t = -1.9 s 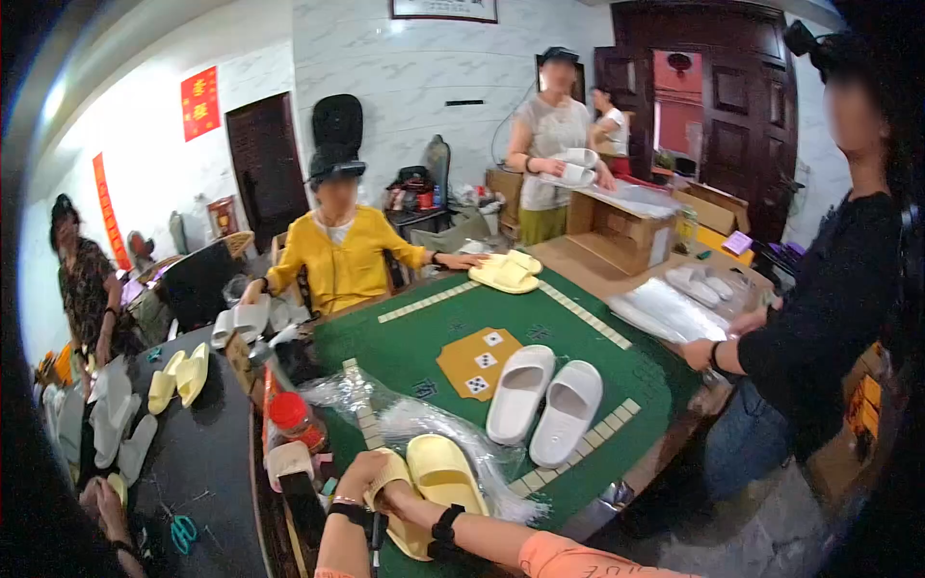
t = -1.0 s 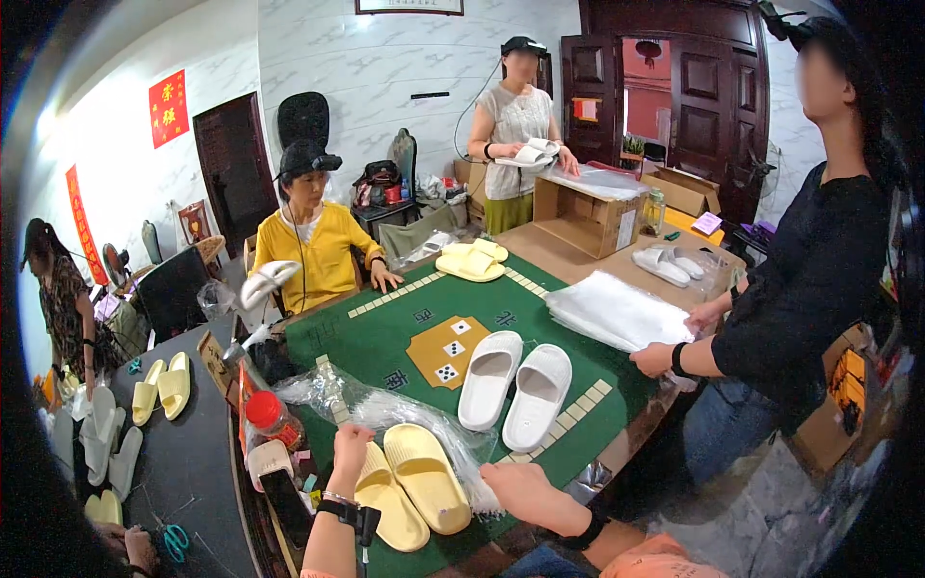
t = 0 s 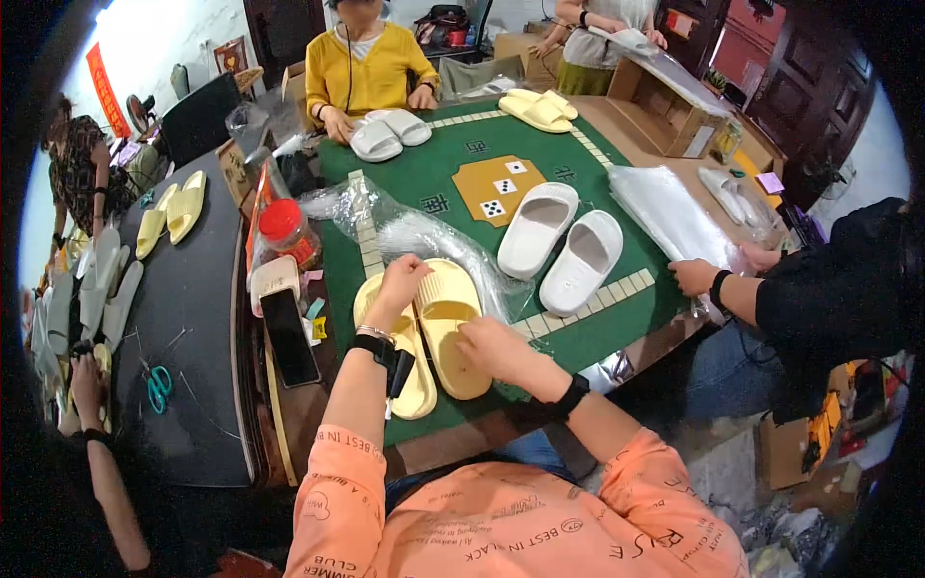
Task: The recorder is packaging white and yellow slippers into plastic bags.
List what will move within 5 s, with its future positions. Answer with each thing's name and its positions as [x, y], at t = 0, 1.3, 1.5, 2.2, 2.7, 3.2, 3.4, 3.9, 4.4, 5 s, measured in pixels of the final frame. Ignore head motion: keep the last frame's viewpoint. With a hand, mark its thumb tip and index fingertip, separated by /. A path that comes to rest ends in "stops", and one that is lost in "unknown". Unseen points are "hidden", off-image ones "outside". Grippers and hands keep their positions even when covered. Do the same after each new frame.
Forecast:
thin clear plastic tie: [442, 301] [409, 264] [405, 276] [397, 281] [399, 267] stops
left hand: [427, 268]/[425, 274] [404, 263]/[411, 263] [389, 270]/[397, 269] [388, 278]/[391, 278] [391, 266]/[399, 270] stops
right hand: [461, 342]/[470, 341] [413, 267]/[412, 260] [408, 274]/[408, 274] [403, 278]/[405, 279] [413, 262]/[416, 263] [406, 275]/[408, 273] stops

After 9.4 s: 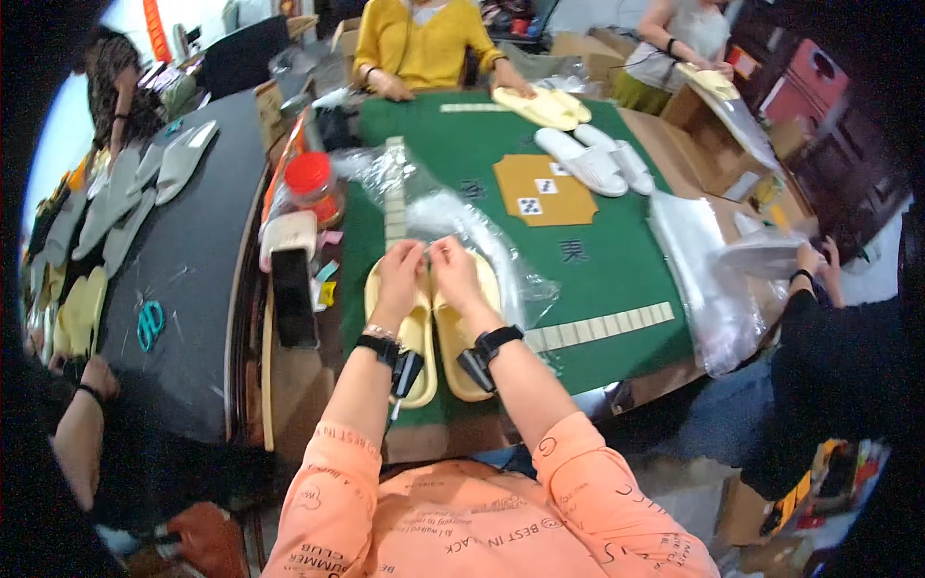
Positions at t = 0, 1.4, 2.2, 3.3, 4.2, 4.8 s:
pair of yellow slippers: [435, 329] [604, 225] [607, 283] stops
left hand: [418, 246]/[420, 245] [262, 248]/[269, 239] [185, 246]/[186, 246] [186, 257]/[176, 252] [166, 227]/[151, 238] [179, 249]/[173, 243]
right hand: [431, 250]/[432, 250] [618, 227]/[617, 218] [573, 350]/[571, 324] [574, 375]/[583, 362] [582, 383]/[588, 371] [570, 379]/[572, 370]

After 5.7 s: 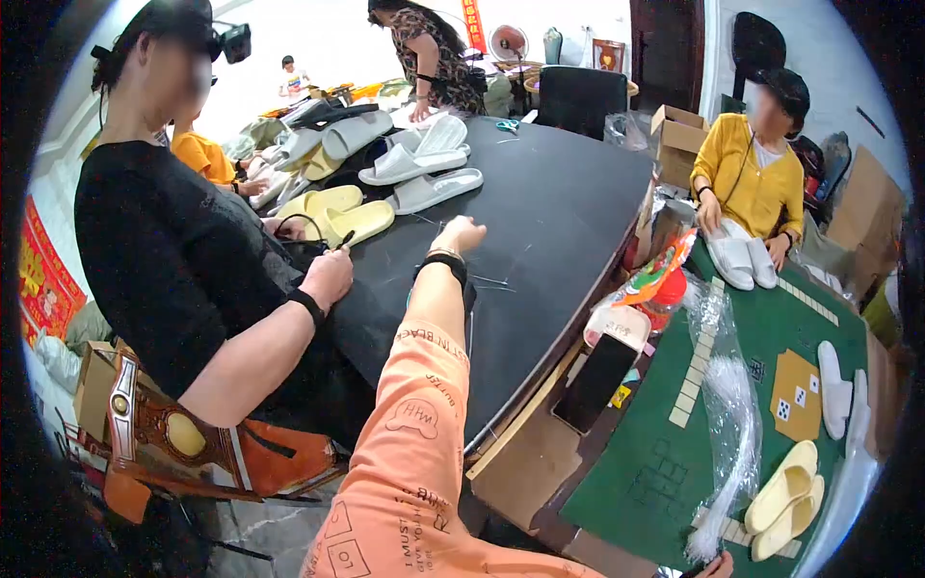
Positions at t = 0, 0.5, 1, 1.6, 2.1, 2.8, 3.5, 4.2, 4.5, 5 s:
white ribbed slipper: [412, 165] [412, 165] [412, 165] [412, 165] [412, 165] [744, 197] [670, 502] [631, 477] [623, 473] [617, 466]
white ribbed slipper: [441, 137] [441, 137] [441, 137] [441, 137] [443, 164] [770, 183] [751, 492] [698, 524] [685, 513] [678, 495]
left hand: [455, 229]/[444, 223] [418, 219]/[421, 202] [402, 211]/[401, 214] [378, 198]/[374, 199] [400, 199]/[401, 187] [606, 199]/[611, 198] [648, 424]/[656, 426] [615, 435]/[628, 402] [599, 418]/[597, 388] [652, 479]/[646, 447]
right hand: [718, 551]/[723, 546] [721, 558]/[727, 553] [712, 561]/[717, 555] [704, 561]/[709, 556] [707, 554]/[709, 550] [732, 549]/[731, 541] [758, 518]/[759, 502] [684, 566]/[687, 557] [698, 501]/[718, 482] [701, 487]/[703, 482]

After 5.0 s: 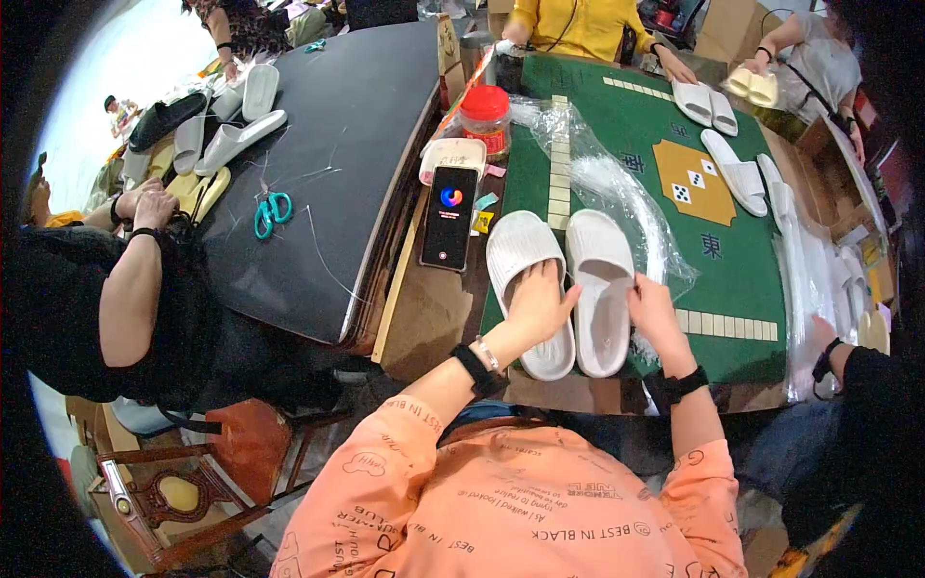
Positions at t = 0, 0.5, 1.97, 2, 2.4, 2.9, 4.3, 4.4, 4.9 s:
white ribbed slipper: [529, 289] [534, 271] [556, 279] stops
white ribbed slipper: [600, 292] [618, 282] stops
thin clear plastic tie: hidden hidden [695, 323] [695, 321] [679, 338] [660, 322] [569, 347] [566, 348] [551, 256]
left hand: [574, 292]/[552, 261] [575, 275]/[559, 258] [684, 325]/[688, 313] [683, 324]/[686, 315] [697, 403]/[703, 399] [660, 474]/[658, 481] [545, 206]/[544, 204] [551, 198]/[548, 198] [565, 208]/[557, 215]
right hand: [635, 289]/[637, 285] [682, 325]/[687, 325] [697, 332]/[700, 333] [699, 329]/[701, 330] [668, 287]/[653, 275] [661, 274]/[657, 272] [568, 317]/[563, 320] [562, 308]/[557, 311] [551, 261]/[545, 263]

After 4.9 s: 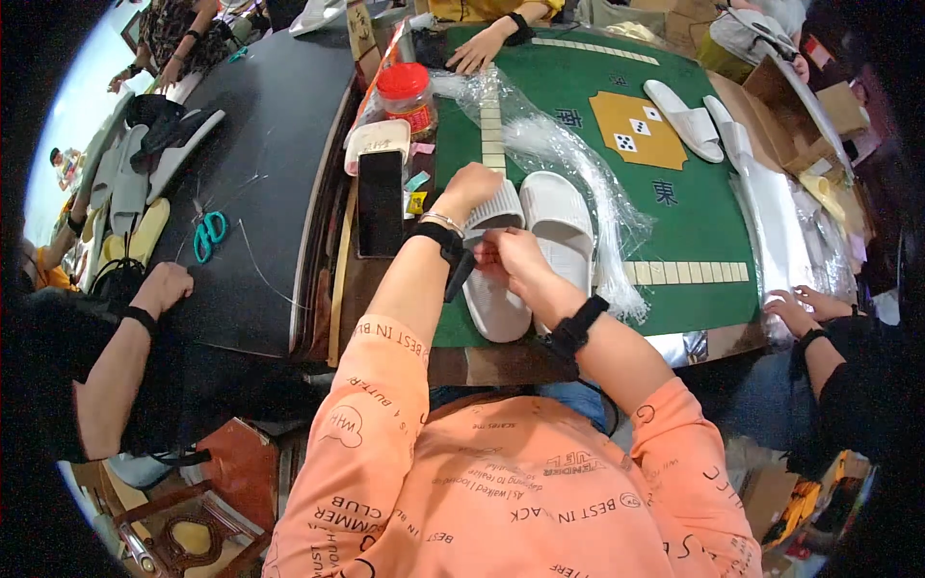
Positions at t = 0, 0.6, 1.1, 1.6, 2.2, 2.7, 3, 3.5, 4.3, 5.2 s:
thin clear plastic tie: [488, 228] [480, 249] [489, 239] [500, 219] [525, 253] [545, 246] [539, 225] [531, 210] [510, 166] [511, 160]
left hand: [496, 176]/[490, 184] [487, 179]/[481, 178] [480, 190]/[457, 156] [496, 183]/[488, 186] [480, 162]/[474, 169] [527, 178]/[527, 182] [534, 168]/[528, 184] [537, 174]/[535, 192] [509, 151]/[521, 166] [497, 159]/[509, 159]
right hand: [488, 234]/[482, 237] [479, 265]/[479, 271] [484, 237]/[480, 243] [489, 216]/[483, 223] [591, 324]/[595, 331] [554, 297]/[550, 293] [565, 277]/[560, 276] [533, 258]/[540, 244] [513, 171]/[515, 170] [523, 168]/[524, 169]

